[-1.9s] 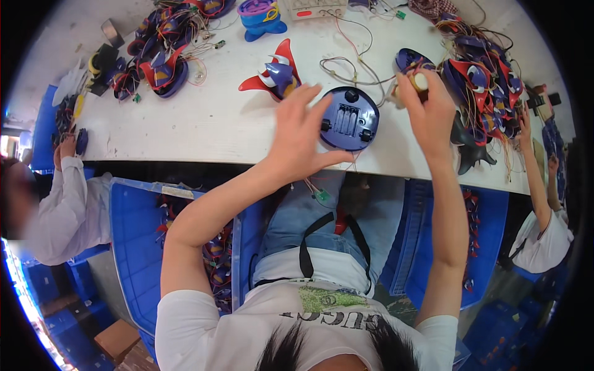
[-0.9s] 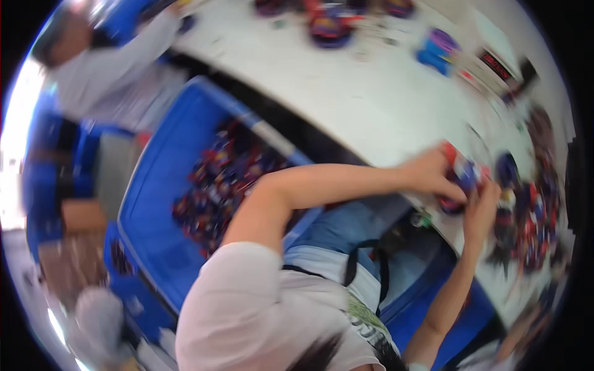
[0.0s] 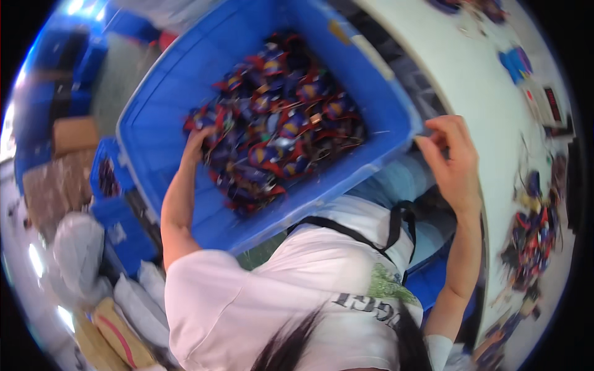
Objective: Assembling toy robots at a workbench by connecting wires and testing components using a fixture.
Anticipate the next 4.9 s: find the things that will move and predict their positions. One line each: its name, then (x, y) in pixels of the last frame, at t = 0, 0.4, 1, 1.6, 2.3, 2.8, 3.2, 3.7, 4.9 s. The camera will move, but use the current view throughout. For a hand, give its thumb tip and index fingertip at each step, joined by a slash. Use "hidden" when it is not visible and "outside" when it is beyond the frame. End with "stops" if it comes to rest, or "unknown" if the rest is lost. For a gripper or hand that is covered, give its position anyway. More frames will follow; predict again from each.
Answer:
purple toy head with red collar: hidden hidden hidden hidden (548, 254) (553, 255) (561, 249) hidden (498, 105)
round purple toy base: hidden hidden hidden hidden hidden (537, 256) (543, 262) hidden (503, 172)
wire bundle with small circuit boards: hidden hidden hidden hidden hidden hidden (549, 254) hidden (464, 130)
left hand: (213, 131)/(217, 128) (225, 104)/(226, 102) (539, 167)/(535, 158) (544, 184)/(543, 175) (539, 264)/(548, 251) (548, 255)/(557, 247) unknown
right hand: (421, 141)/(426, 124) (446, 198)/(455, 191) (516, 235)/(528, 233) (519, 219)/(530, 222) (538, 279)/(535, 277) (542, 252)/(542, 249) (545, 271)/(547, 270) unknown

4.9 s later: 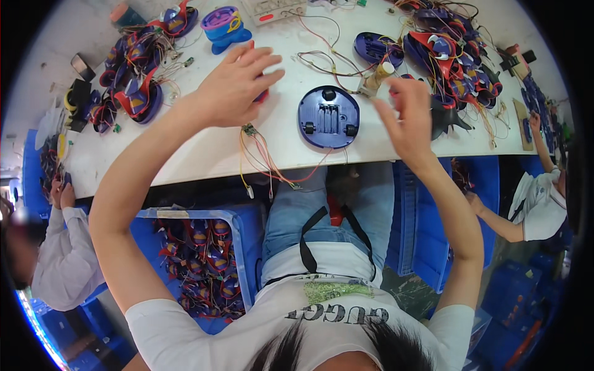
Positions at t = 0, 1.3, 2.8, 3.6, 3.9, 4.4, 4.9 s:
wooden-handled test fixture: (376, 80) (338, 113) stops
wire bundle with small circuit boards: (260, 158) (260, 158) (264, 160) (275, 174) (277, 174) (269, 155) (270, 162)
left hand: (259, 97)/(277, 81) (306, 99)/(301, 97) (266, 195)/(268, 191) (275, 191)/(272, 194) (276, 188)/(273, 190) (273, 185)/(274, 187) (281, 186)/(280, 188)
right hand: (371, 101)/(376, 83) (332, 123)/(329, 107) (290, 208)/(289, 196) (257, 126)/(268, 120) (258, 125)/(269, 119) (278, 196)/(281, 186) (285, 200)/(283, 187)

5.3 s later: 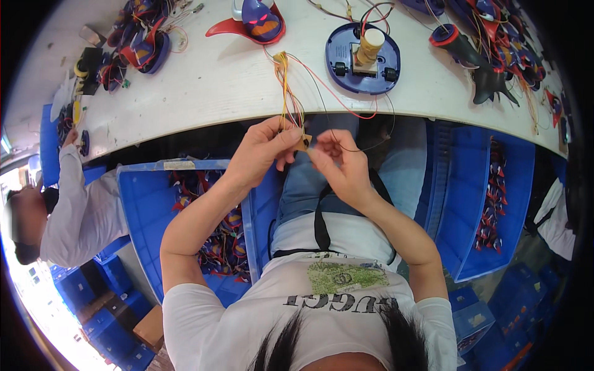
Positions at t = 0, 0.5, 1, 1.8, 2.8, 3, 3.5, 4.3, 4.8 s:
wooden-handled test fixture: (368, 51) (368, 51) (368, 51) (368, 51) (368, 51) (368, 48) outside (370, 26) (370, 26)
purple toy head with red collar: (260, 19) (260, 19) (260, 19) (260, 19) (260, 19) (260, 19) (260, 19) (257, 15) (361, 56)
round purple toy base: (363, 58) (363, 58) (363, 58) (363, 58) (363, 58) (361, 56) (363, 45) (363, 45) (364, 85)
wire bundle with small circuit boards: (291, 102) (291, 95) (290, 91) (293, 91) (295, 118) (295, 118) (295, 118) (269, 59) (339, 121)
left hand: (297, 132)/(296, 137) (302, 130)/(302, 136) (304, 127)/(306, 135) (303, 128)/(308, 135) (333, 95)/(305, 31) (361, 94)/(341, 22) (301, 87)/(272, 53) (271, 18)/(265, 22) (357, 85)/(334, 48)

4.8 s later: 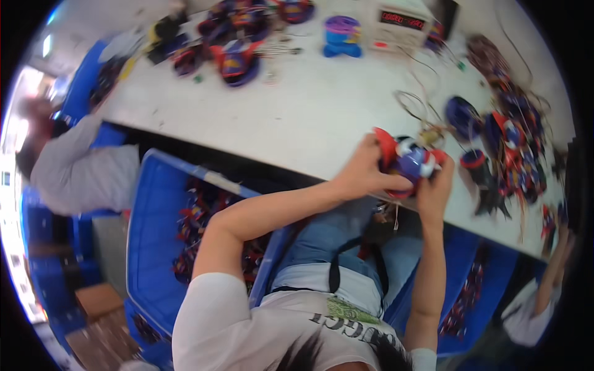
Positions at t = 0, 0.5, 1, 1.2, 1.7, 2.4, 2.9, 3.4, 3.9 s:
purple toy head with red collar: (411, 160) (220, 114) (170, 87) (169, 85) hidden hidden hidden hidden hidden
round purple toy base: (405, 184) (236, 123) (167, 97) (167, 94) hidden hidden hidden hidden hidden
wire bundle with small circuit boards: (390, 210) (236, 167) hidden hidden hidden hidden hidden hidden hidden
purple toy head with red collar: hidden hidden hidden hidden hidden (533, 116) (526, 116) (549, 96) hidden
round purple toy base: hidden hidden hidden hidden hidden (546, 128) (539, 127) (557, 134) hidden
left hand: (401, 182)/(395, 147) (218, 127)/(222, 113) (164, 84)/(173, 85) (158, 87)/(166, 89) (310, 69)/(311, 56) (526, 109)/(522, 104) (529, 126)/(528, 108) (552, 107)/(546, 91) unknown
right hand: (423, 173)/(432, 153) (381, 152)/(382, 132) (429, 220)/(432, 214) (481, 218)/(484, 213) (518, 212)/(521, 206) (542, 156)/(538, 158) (526, 133)/(523, 137) (563, 150)/(559, 150) unknown

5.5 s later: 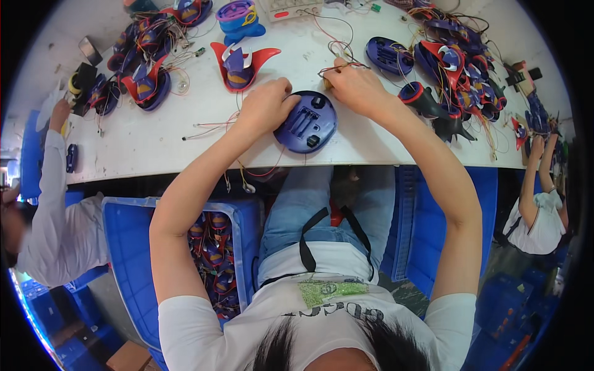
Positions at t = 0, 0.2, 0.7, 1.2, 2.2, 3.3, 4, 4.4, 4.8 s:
wooden-handled test fixture: (335, 74) (371, 64) (353, 79) (333, 109) stops
round purple toy base: (305, 122) (312, 117) (321, 112) (320, 113) (327, 113) stops
wire bundle with small circuit boards: (232, 144) (232, 144) (232, 144) (232, 144) (232, 144) (253, 137) (259, 144) stops
left hand: (292, 95)/(285, 86) (288, 100)/(283, 98) (295, 98)/(290, 96) (299, 99)/(293, 97) (290, 98)/(283, 92) (256, 109)/(255, 103) (248, 183)/(247, 173) (258, 176)/(265, 172) (253, 173)/(264, 169)
right hand: (339, 83)/(335, 75) (369, 60)/(367, 51) (363, 70)/(351, 61) (339, 121)/(328, 108) (324, 113)/(323, 105) (264, 185)/(261, 182) (273, 184)/(268, 184) (278, 182)/(272, 183) (280, 179)/(277, 183)

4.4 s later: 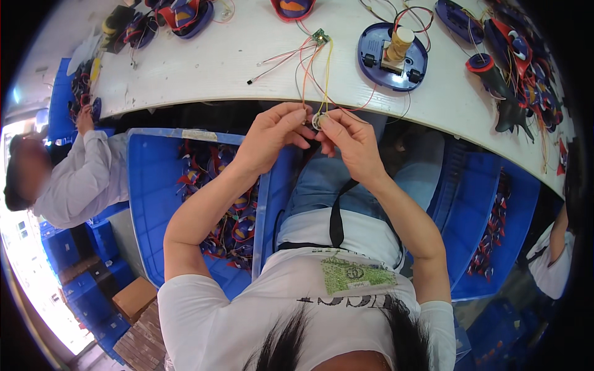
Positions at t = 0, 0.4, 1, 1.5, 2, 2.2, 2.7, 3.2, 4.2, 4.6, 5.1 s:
wooden-handled test fixture: (397, 48) (397, 48) (397, 48) (397, 48) (397, 48) (397, 48) (397, 48) (397, 48) (399, 46) (465, 66) (461, 65)
wire bundle with small circuit boards: (314, 70) (315, 70) (314, 63) (313, 57) (315, 54) (316, 55) (312, 54) (309, 55) (310, 41) stops
left hand: (302, 112)/(311, 110) (297, 108)/(310, 106) (314, 117)/(320, 101) (319, 122)/(324, 102) (322, 121)/(327, 102) (321, 120)/(326, 101) (322, 121)/(327, 102) (322, 121)/(327, 103) (396, 95)/(380, 24) (391, 88)/(365, 18) (316, 12)/(281, 1)
right hand: (325, 122)/(317, 123) (328, 119)/(323, 123) (342, 111)/(335, 112) (338, 121)/(336, 114) (337, 120)/(337, 110) (337, 121)/(337, 112) (337, 122)/(335, 113) (337, 123)/(334, 111) (390, 51)/(396, 35) (449, 63)/(454, 58) (402, 80)/(410, 50)

